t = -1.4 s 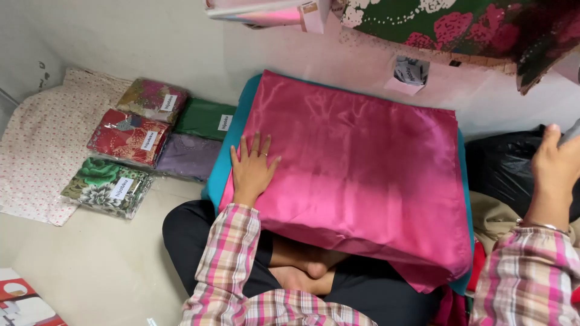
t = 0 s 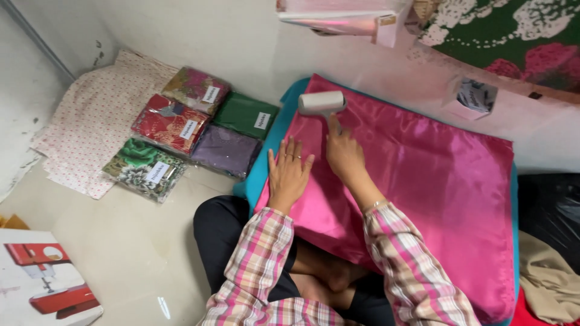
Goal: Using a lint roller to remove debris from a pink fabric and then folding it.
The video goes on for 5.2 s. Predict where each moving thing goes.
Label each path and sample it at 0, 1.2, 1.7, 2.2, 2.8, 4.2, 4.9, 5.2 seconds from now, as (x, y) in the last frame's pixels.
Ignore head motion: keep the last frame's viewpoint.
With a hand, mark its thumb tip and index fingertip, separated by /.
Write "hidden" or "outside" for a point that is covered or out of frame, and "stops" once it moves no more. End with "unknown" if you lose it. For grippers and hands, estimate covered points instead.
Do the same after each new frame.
white and grey lint roller: (324, 110) (335, 135) (328, 142) (320, 95) (358, 131) (436, 138) (479, 161) (483, 186)
right hand: (328, 138)/(332, 117) (336, 164)/(344, 142) (333, 168)/(337, 146) (317, 123)/(325, 118) (360, 162)/(364, 149) (424, 164)/(435, 156) (468, 187)/(483, 176) (473, 213)/(491, 200)

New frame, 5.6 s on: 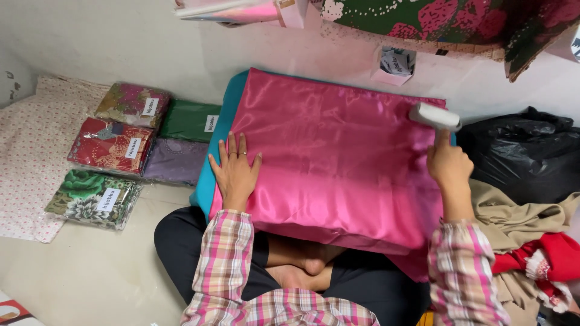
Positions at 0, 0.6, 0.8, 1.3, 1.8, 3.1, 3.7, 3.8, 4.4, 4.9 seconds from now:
white and grey lint roller: (438, 122) (389, 133) (366, 149) (251, 138) (300, 153) (347, 154) (394, 156) (413, 141) (440, 191) (294, 181)
left hand: (259, 155)/(242, 135) (252, 155)/(241, 136) (252, 155)/(242, 136) (216, 156)/(210, 136) (259, 153)/(248, 137) (271, 160)/(247, 138) (268, 160)/(246, 138) (268, 160)/(246, 138) (250, 169)/(227, 148) (220, 182)/(215, 180)
right hand: (430, 148)/(445, 133) (405, 166)/(406, 144) (392, 180)/(385, 156) (281, 161)/(267, 142) (317, 188)/(313, 161) (353, 186)/(359, 163) (393, 187)/(404, 167) (409, 170)/(419, 157) (471, 231)/(467, 203) (331, 196)/(312, 178)

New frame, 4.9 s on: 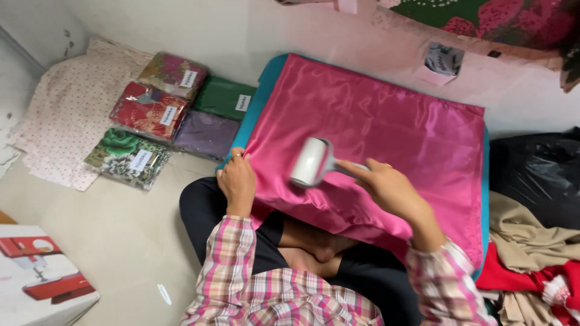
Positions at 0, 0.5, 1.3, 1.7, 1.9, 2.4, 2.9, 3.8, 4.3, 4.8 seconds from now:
white and grey lint roller: (321, 164) (336, 182) (464, 120) (551, 168) hidden hidden hidden outside stops
left hand: (248, 156)/(243, 154) (246, 159)/(249, 150) (332, 165)/(325, 141) (331, 165)/(325, 141) (330, 166)/(324, 142) (328, 165)/(322, 141) (327, 166)/(321, 140) (292, 79)/(277, 69) (290, 61)/(293, 60) (284, 69)/(283, 68)
right hand: (357, 182)/(340, 162) (374, 214)/(359, 188) (460, 150)/(472, 134) (546, 224)/(563, 199) unknown

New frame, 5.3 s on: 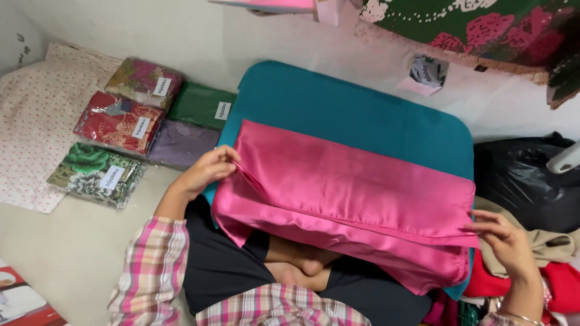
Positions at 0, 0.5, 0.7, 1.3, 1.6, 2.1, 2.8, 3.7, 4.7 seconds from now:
pink satin fabric: (349, 204) (346, 202) (347, 202) (359, 221) (365, 189) (346, 172) (342, 168) (346, 176) (342, 176)
white and grey lint roller: (565, 160) (565, 160) (565, 160) (565, 160) (565, 160) (565, 160) (565, 160) (565, 160) (530, 115)
left hand: (234, 168)/(238, 162) (252, 127)/(250, 114) (250, 126)/(253, 114) (219, 136)/(215, 134) (225, 70)/(216, 66) (254, 60)/(255, 54) (262, 119)/(265, 120) (241, 141)/(251, 133) (252, 136)/(244, 119)
right hand: (481, 236)/(466, 227) (461, 183)/(467, 176) (458, 183)/(461, 174) (545, 219)/(563, 214) outside (482, 129)/(477, 122) (436, 171)/(431, 151) (461, 190)/(449, 174) (502, 165)/(545, 140)

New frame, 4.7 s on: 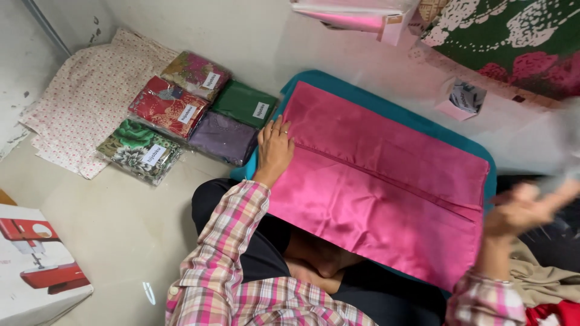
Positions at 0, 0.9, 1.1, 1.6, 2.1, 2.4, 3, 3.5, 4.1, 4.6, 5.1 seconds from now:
white and grey lint roller: (564, 154) (316, 130) (327, 119) (351, 142) (379, 157) (415, 140) (463, 173) (483, 171) (463, 251) (329, 182) (346, 203)
left hand: (292, 139)/(288, 122) (297, 145)/(288, 127) (296, 144)/(292, 126) (303, 145)/(289, 125) (302, 145)/(283, 124) (301, 145)/(282, 124) (299, 144)/(281, 123) (299, 142)/(280, 123) (271, 162)/(257, 148) (253, 178)/(245, 180) (254, 179)/(248, 174)
right hand: (533, 196)/(579, 177) (316, 163)/(323, 139) (324, 151)/(332, 128) (347, 175)/(358, 154) (379, 190)/(385, 169) (404, 166)/(410, 172) (446, 196)/(457, 197) (473, 196)/(488, 184) (499, 297)/(492, 266) (365, 207)/(350, 182) (378, 238)/(366, 209)

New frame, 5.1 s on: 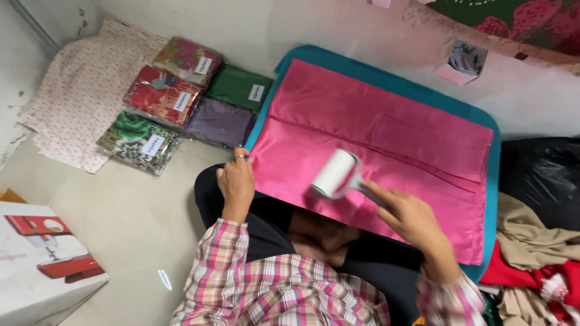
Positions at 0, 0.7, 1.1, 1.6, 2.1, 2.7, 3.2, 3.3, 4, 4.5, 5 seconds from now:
pink satin fabric: (373, 158) (373, 158) (373, 158) (373, 158) (373, 158) (373, 158) (373, 158) (373, 158) (378, 153) (381, 149) (392, 127)
white and grey lint roller: (344, 178) (399, 192) (478, 210) outside outside outside stops
left hand: (252, 162)/(246, 157) (345, 165)/(344, 140) (346, 167)/(344, 140) (346, 167)/(345, 141) (346, 169)/(345, 144) (336, 214)/(345, 174) (276, 189)/(314, 169) (270, 181)/(303, 169) (260, 160)/(271, 155) (268, 145)/(275, 141) (292, 63)/(279, 72)
right hand: (377, 211)/(364, 184) (411, 238)/(413, 206) (474, 255)/(485, 233) outside outside (567, 190)/outside (460, 264)/(460, 225) (465, 264)/(463, 232) (491, 265)/(474, 252) (456, 259)/(457, 244) (513, 152)/(516, 150)

